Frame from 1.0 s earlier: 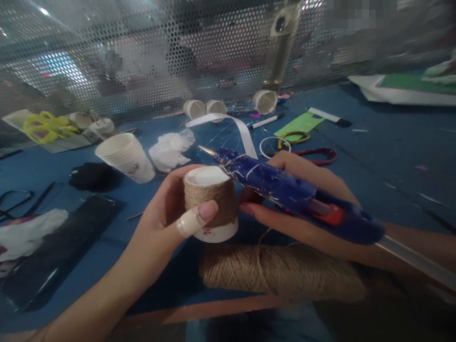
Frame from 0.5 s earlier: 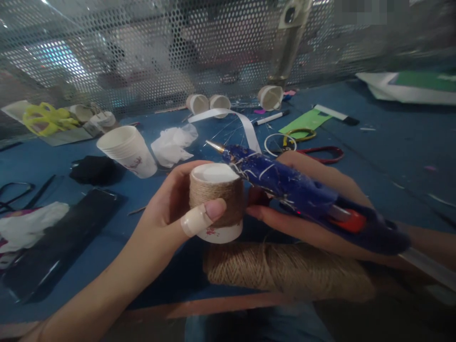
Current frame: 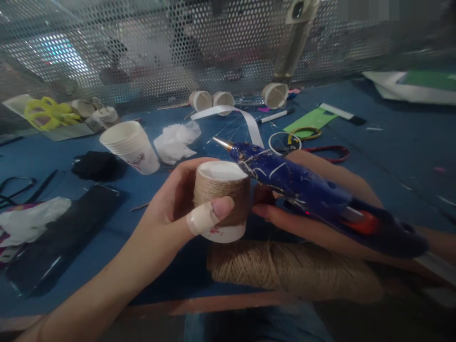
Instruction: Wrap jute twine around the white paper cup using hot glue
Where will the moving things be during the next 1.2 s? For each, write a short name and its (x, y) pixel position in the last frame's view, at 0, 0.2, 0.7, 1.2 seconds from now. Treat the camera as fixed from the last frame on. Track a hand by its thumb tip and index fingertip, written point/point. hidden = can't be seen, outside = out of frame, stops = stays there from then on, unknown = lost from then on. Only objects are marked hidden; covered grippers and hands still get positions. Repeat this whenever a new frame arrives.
twine-wrapped white paper cup: (222, 200) (222, 201) (222, 200) (209, 184)
blue hot glue gun: (313, 195) (314, 195) (317, 192) (331, 190)
left hand: (227, 194)/(223, 163) (230, 197)/(224, 166) (230, 193)/(222, 166) (199, 158)/(212, 156)
right hand: (257, 207)/(267, 196) (258, 208)/(264, 194) (259, 197)/(278, 190) (270, 194)/(284, 192)

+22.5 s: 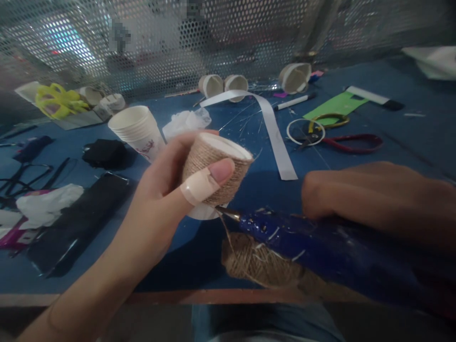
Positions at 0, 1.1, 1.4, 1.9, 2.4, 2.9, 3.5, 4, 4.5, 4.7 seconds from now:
twine-wrapped white paper cup: (214, 175) (221, 176) (227, 178) (232, 179) (223, 176) (216, 174) (200, 167) (194, 166) stops
blue hot glue gun: (338, 255) (334, 255) (333, 258) (333, 256) (332, 257) (331, 255) (333, 246) (332, 235) (334, 203) (323, 196)
left hand: (235, 153)/(226, 140) (245, 171)/(231, 141) (253, 182)/(240, 145) (260, 185)/(246, 147) (248, 171)/(234, 139) (239, 166)/(227, 135) (203, 145)/(205, 127) (201, 143)/(199, 130) (197, 136)/(195, 125) (199, 138)/(197, 125)
right hand: (308, 215)/(320, 230) (306, 219)/(314, 235) (313, 249)/(312, 234) (338, 247)/(309, 235) (300, 228)/(308, 234) (302, 230)/(308, 236) (312, 231)/(313, 231) (309, 213)/(316, 223) (308, 192)/(317, 197) (306, 188)/(309, 190)

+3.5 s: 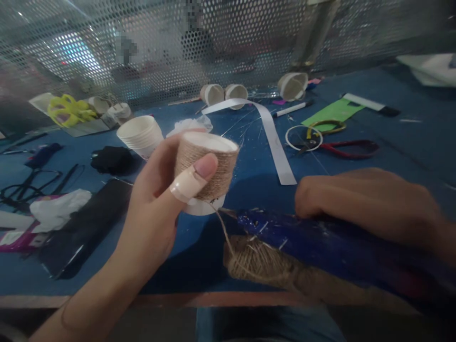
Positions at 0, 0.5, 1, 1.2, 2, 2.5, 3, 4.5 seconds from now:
twine-wrapped white paper cup: (205, 172) (200, 171) (197, 169) (199, 170) (203, 172) (205, 173) (206, 173) (215, 178)
blue hot glue gun: (331, 245) (332, 236) (332, 205) (322, 199) (285, 185) (283, 172) (276, 173) (263, 165)
left hand: (209, 152)/(209, 136) (207, 151)/(205, 138) (203, 144)/(201, 134) (205, 146)/(202, 134) (214, 153)/(205, 134) (213, 153)/(207, 134) (214, 153)/(206, 137) (221, 155)/(207, 144)
right hand: (310, 231)/(313, 232) (309, 215)/(316, 225) (308, 195)/(316, 200) (305, 191)/(309, 193) (277, 195)/(282, 183) (283, 178)/(285, 166) (286, 177)/(269, 171) (265, 200)/(269, 203)

